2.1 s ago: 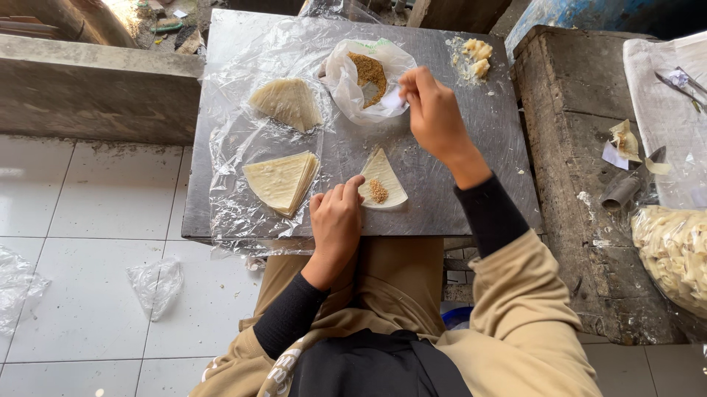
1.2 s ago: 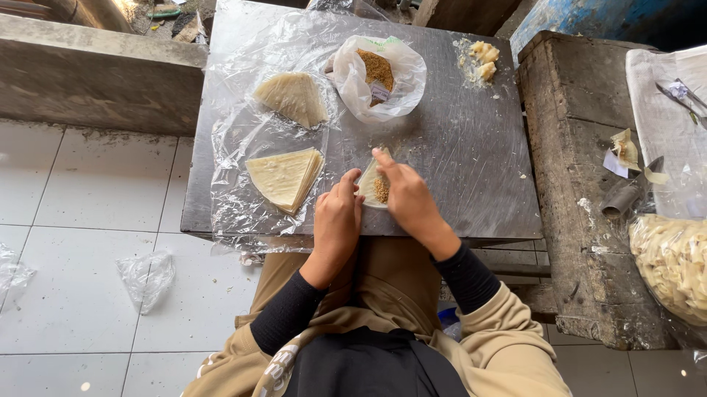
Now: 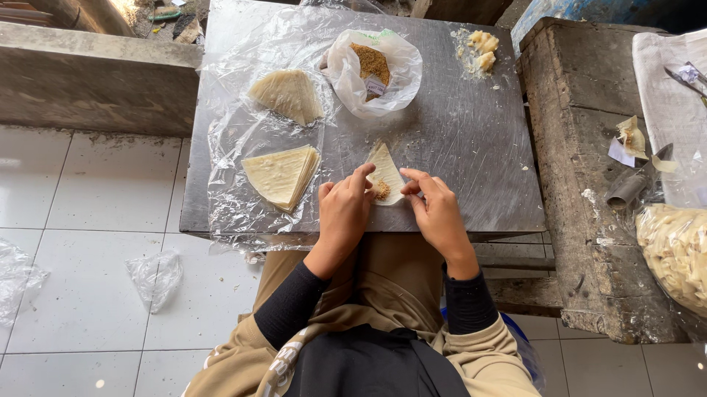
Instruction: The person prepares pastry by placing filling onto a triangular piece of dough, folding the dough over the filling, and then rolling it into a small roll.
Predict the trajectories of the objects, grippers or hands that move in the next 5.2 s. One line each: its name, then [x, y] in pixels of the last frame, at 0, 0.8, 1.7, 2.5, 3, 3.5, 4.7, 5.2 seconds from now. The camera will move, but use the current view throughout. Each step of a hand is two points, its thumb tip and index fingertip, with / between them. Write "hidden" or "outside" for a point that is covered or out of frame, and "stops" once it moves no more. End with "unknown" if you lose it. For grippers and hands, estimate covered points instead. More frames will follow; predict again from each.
left hand: [371, 191]/[371, 167] [364, 199]/[374, 174] [373, 181]/[378, 162] [373, 176]/[376, 148] [375, 177]/[379, 163] [375, 177]/[377, 161] [371, 174]/[377, 166] [373, 150]/[361, 116]
right hand: [409, 194]/[403, 168] [386, 188]/[392, 153] [384, 182]/[390, 143] [384, 175]/[391, 144] [387, 183]/[392, 153] [384, 186]/[390, 154] [388, 173]/[386, 154] [379, 147]/[395, 126]

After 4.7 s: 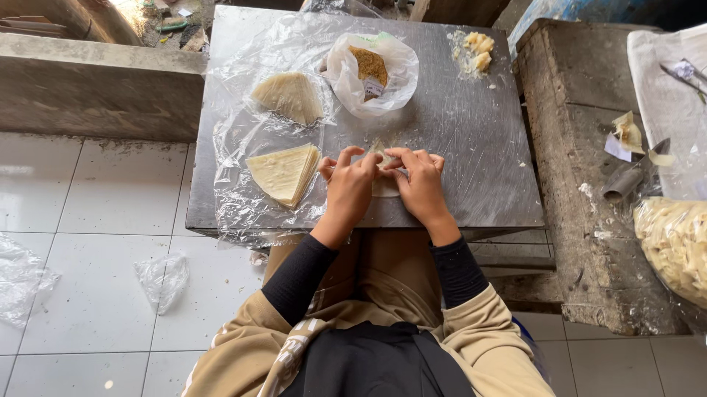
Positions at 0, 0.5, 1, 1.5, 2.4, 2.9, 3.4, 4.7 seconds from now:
triangular pastry wrapper: [383, 163] [380, 163] [415, 136] hidden hidden hidden hidden hidden
small white paper scoop: [373, 87] [373, 87] [373, 87] [373, 87] [373, 87] [373, 87] [376, 85] [369, 70]
left hand: [373, 171]/[378, 162] [374, 146]/[361, 113] [370, 176]/[361, 141] [369, 187]/[357, 156] [363, 185]/[351, 154] [363, 184]/[351, 153] [363, 185]/[352, 155] [363, 185]/[354, 158]
right hand: [389, 169]/[387, 151] [380, 143]/[396, 123] [424, 138]/[424, 120] unknown

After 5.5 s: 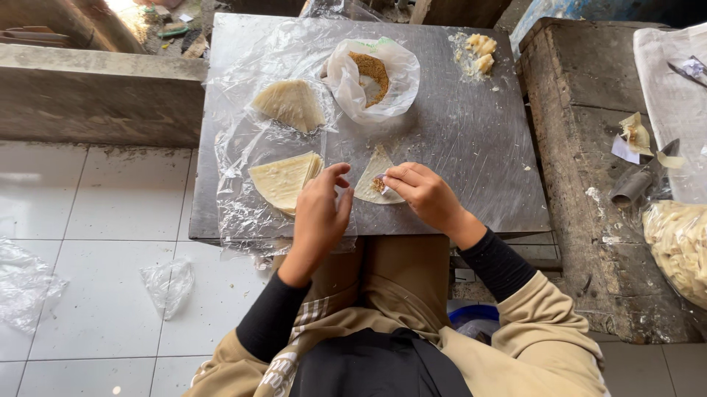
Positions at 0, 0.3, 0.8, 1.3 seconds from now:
small white paper scoop: [382, 182] [390, 183] [389, 89] [372, 72]
left hand: [351, 193]/[346, 169] [360, 192]/[352, 166] [364, 185]/[360, 161] [380, 186]/[380, 164]
right hand: [399, 189]/[387, 178] [402, 189]/[396, 181] [404, 90]/[402, 86] [419, 183]/[415, 176]

